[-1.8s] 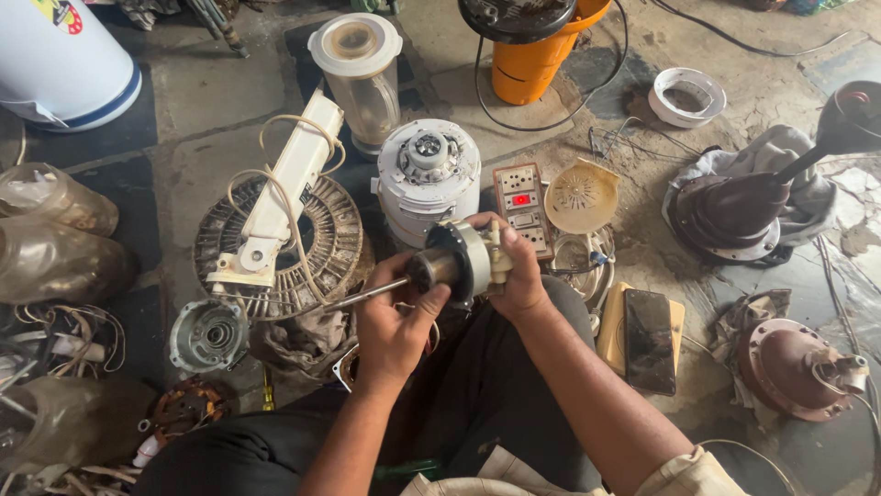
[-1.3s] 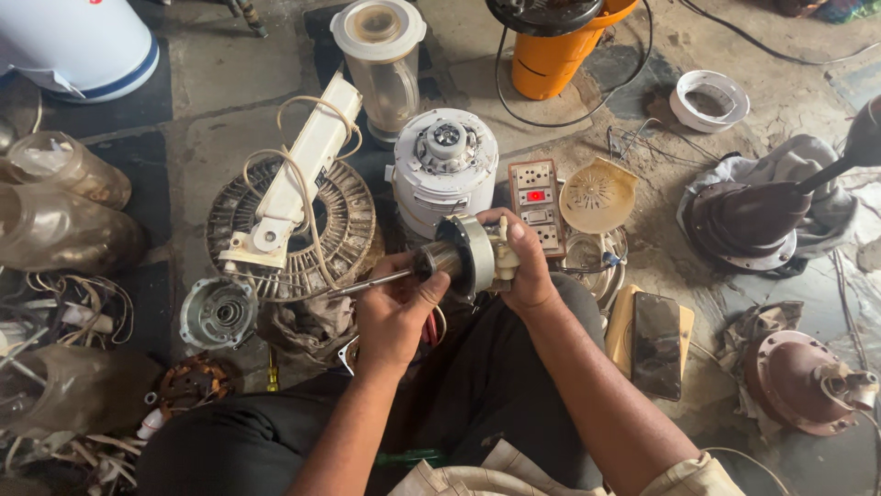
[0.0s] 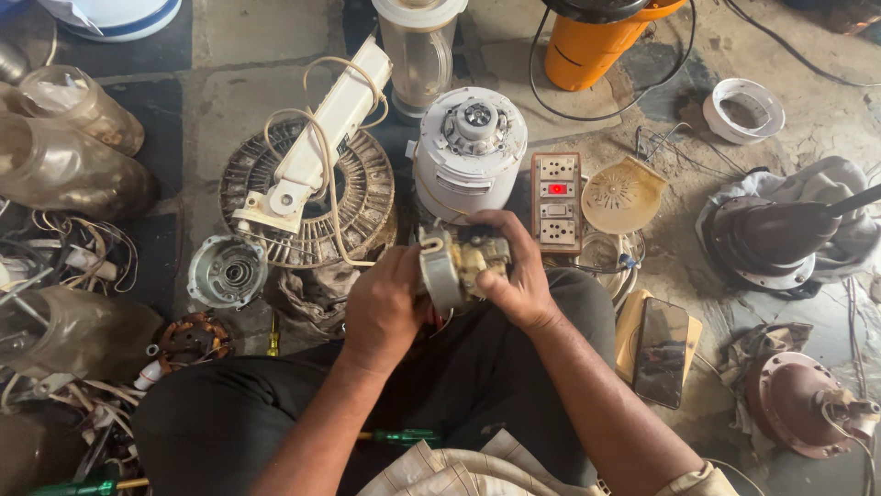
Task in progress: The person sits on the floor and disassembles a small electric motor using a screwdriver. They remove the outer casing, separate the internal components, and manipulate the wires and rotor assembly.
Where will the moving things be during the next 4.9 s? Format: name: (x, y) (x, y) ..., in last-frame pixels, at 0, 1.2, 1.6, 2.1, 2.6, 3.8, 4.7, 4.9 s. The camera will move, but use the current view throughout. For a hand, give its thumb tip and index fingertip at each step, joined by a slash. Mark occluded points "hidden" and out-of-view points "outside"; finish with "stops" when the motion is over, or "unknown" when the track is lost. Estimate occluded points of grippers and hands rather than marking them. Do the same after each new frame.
grey motor housing with rotor and shaft: (439, 270) (401, 247) (484, 202) (470, 209) (460, 215) (297, 197) (292, 205) (298, 208)
cream plastic gearbox with capacitor: (480, 262) (453, 241) (527, 210) (513, 210) (501, 214) (313, 174) (297, 191) (304, 191)
round grey metal motor end cover: (227, 271) (227, 271) (227, 271) (227, 269) (182, 237) (233, 253) stops
cream fan stand column with cord: (324, 135) (324, 135) (324, 135) (323, 135) (177, 108) (203, 147) stops
left hand: (427, 291)/(421, 249) (413, 275)/(390, 218) (233, 270)/(133, 248) (200, 268)/(234, 265) (158, 249)/(193, 239) (316, 226)/(249, 180) (333, 211)/(273, 177) (336, 214)/(274, 184)
right hand: (485, 277)/(478, 218) (432, 268)/(451, 220) (511, 219)/(507, 193) (493, 220)/(497, 190) (480, 225)/(491, 200) (314, 212)/(340, 134) (460, 259)/(458, 248) (433, 262)/(439, 250)

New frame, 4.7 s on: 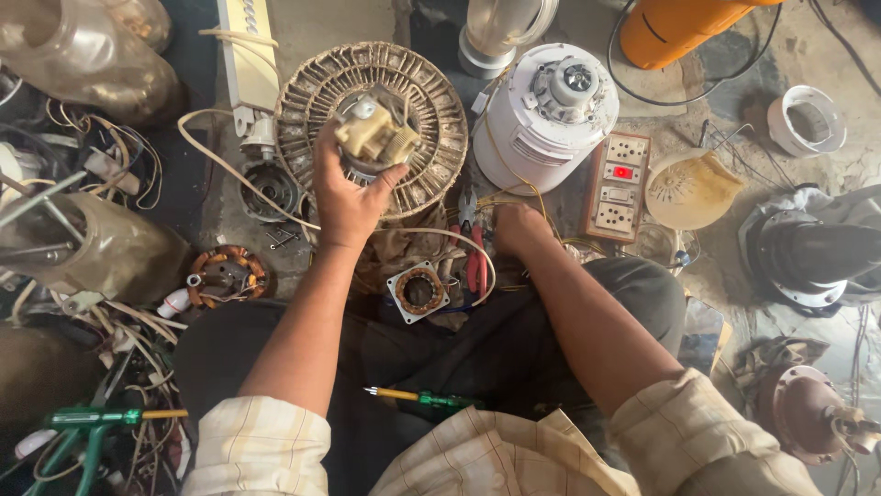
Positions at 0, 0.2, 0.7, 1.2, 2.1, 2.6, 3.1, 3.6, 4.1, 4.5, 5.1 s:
green-handled screwdriver with yellow shaft: (424, 398) (424, 398) (422, 403) (487, 289) (466, 75) (468, 70) (468, 75) (457, 64) (376, 76) (371, 81) (358, 86)
left hand: (410, 164)/(351, 112) (408, 168)/(348, 120) (408, 167)/(344, 104) (411, 164)/(353, 107) (410, 162)/(351, 105) (410, 161)/(330, 102) (409, 158)/(332, 113) (408, 162)/(324, 110) (410, 167)/(340, 106) stops
right hand: (501, 235)/(498, 223) (478, 234)/(484, 223) (449, 443)/(440, 414) (509, 283)/(516, 254) (480, 67)/outside (486, 61)/outside (486, 61)/outside (479, 50)/outside (380, 63)/outside (373, 65)/outside (353, 60)/(364, 32)

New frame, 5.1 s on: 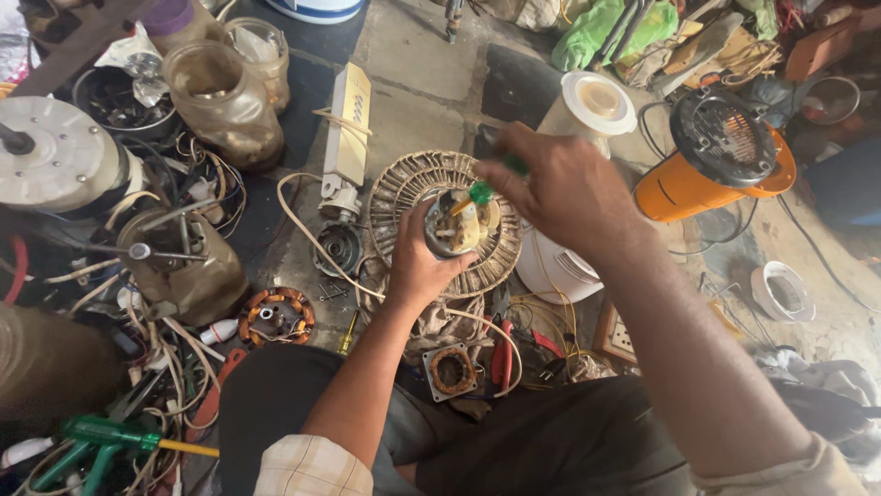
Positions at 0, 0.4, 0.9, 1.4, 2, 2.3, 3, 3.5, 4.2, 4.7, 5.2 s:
grey motor housing with rotor and shaft: (449, 230) (447, 227) (449, 236) (450, 243) stops
cream plastic gearbox with capacitor: (471, 223) (468, 221) (468, 233) (467, 240) (470, 239) (471, 240) (472, 240) (463, 248) stops
green-handled screwdriver with yellow shaft: (482, 192) (486, 185) (475, 203) (469, 204) (477, 201) (480, 201) (561, 180) (551, 209) (543, 197) stops
left hand: (478, 257)/(439, 198) (456, 248)/(438, 209) (442, 235)/(442, 221) (444, 234)/(441, 216) (445, 235)/(446, 217) (445, 236)/(445, 216) (441, 239)/(448, 228) (439, 243)/(444, 233) stops
right hand: (492, 176)/(502, 159) (486, 194)/(503, 154) (473, 192)/(471, 170) (461, 213)/(458, 190) (466, 214)/(478, 179) (479, 217)/(471, 183) (587, 189)/(601, 157) (563, 217)/(567, 188) (548, 203)/(551, 176) (550, 206)/(552, 181) (546, 204)/(556, 182)

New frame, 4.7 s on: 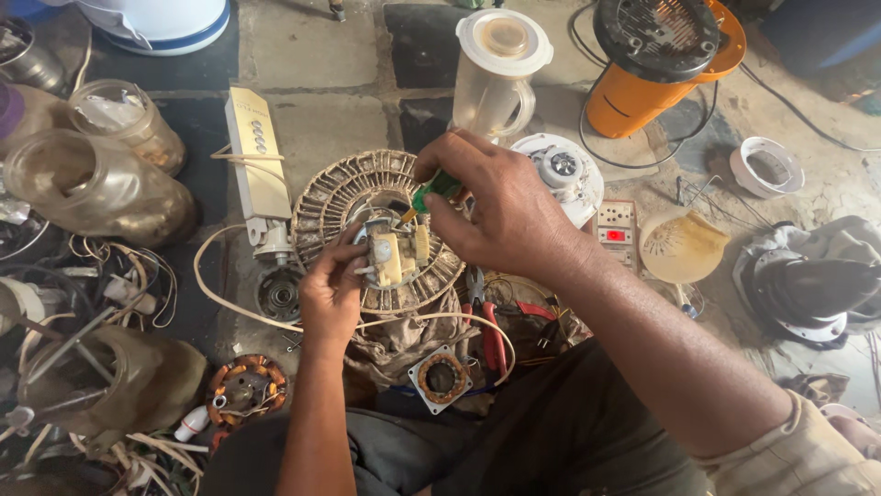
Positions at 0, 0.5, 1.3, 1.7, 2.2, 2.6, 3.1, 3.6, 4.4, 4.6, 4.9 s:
green-handled screwdriver with yellow shaft: (424, 198) (426, 200) (408, 209) (410, 208) (447, 204) (445, 218) (441, 225) (460, 219) (475, 217) (481, 204) (501, 168)
right hand: (435, 202)/(426, 174) (432, 200)/(433, 172) (403, 205)/(382, 184) (401, 226)/(370, 186) (436, 213)/(445, 171) (439, 230)/(442, 184) (438, 223)/(451, 199) (458, 233)/(455, 190) (481, 234)/(474, 196) (491, 216)/(485, 181) (499, 180)/(487, 158)

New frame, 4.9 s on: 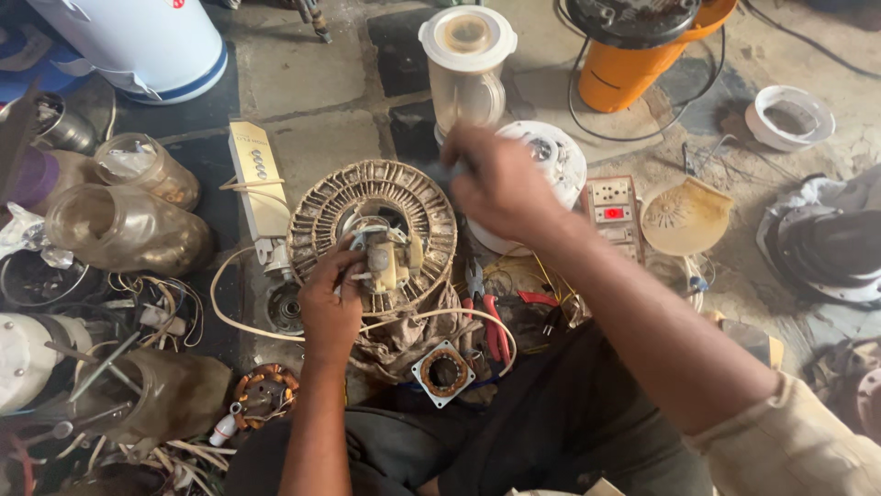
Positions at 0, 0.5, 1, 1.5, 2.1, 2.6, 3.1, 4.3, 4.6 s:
cream plastic gearbox with capacitor: (390, 260) (390, 262) (392, 259) (392, 262) (391, 265) (382, 264) (382, 268) (471, 251) (486, 256)
green-handled screwdriver with yellow shaft: (465, 165) (476, 209) (484, 242) (490, 249) (485, 254) (494, 233) (453, 272) (533, 289) (545, 278)
left hand: (358, 264)/(359, 250) (357, 265)/(357, 252) (360, 267)/(358, 250) (360, 269)/(361, 249) (368, 271)/(365, 256) (365, 269)/(365, 252) (363, 269)/(354, 262) (411, 293)/(347, 247) (415, 310)/(355, 282)
right hand: (465, 176)/(451, 158) (401, 237)/(402, 229) (409, 234)/(414, 233) (407, 232)/(414, 233) (411, 237)/(413, 237) (447, 204)/(436, 180) (411, 302)/(419, 230) (487, 256)/(492, 223) (501, 259)/(510, 225)

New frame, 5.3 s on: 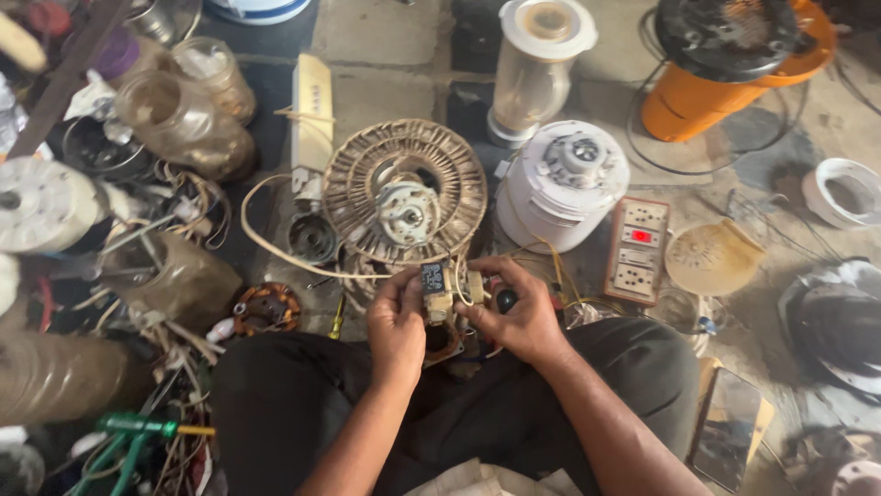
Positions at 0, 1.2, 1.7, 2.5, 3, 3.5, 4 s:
grey motor housing with rotor and shaft: (407, 214) (407, 214) (403, 215) (467, 255) (478, 262) (476, 269) (471, 263)
cream plastic gearbox with capacitor: (450, 288) (347, 314) (337, 323) stops
green-handled screwdriver with yellow shaft: (504, 300) (466, 325) (465, 336) (483, 349) stops
left hand: (415, 280)/(425, 272) (348, 285)/(343, 282) (421, 253)/(375, 189) (499, 288)/(468, 234) (515, 298)/(485, 235) (518, 309)/(464, 225) (495, 341)/(450, 255)
right hand: (460, 311)/(471, 263) (466, 339)/(469, 321) (479, 347)/(478, 325) (499, 301)/(487, 253) (496, 304)/(479, 283) (482, 297)/(475, 267) (480, 294)/(473, 266)

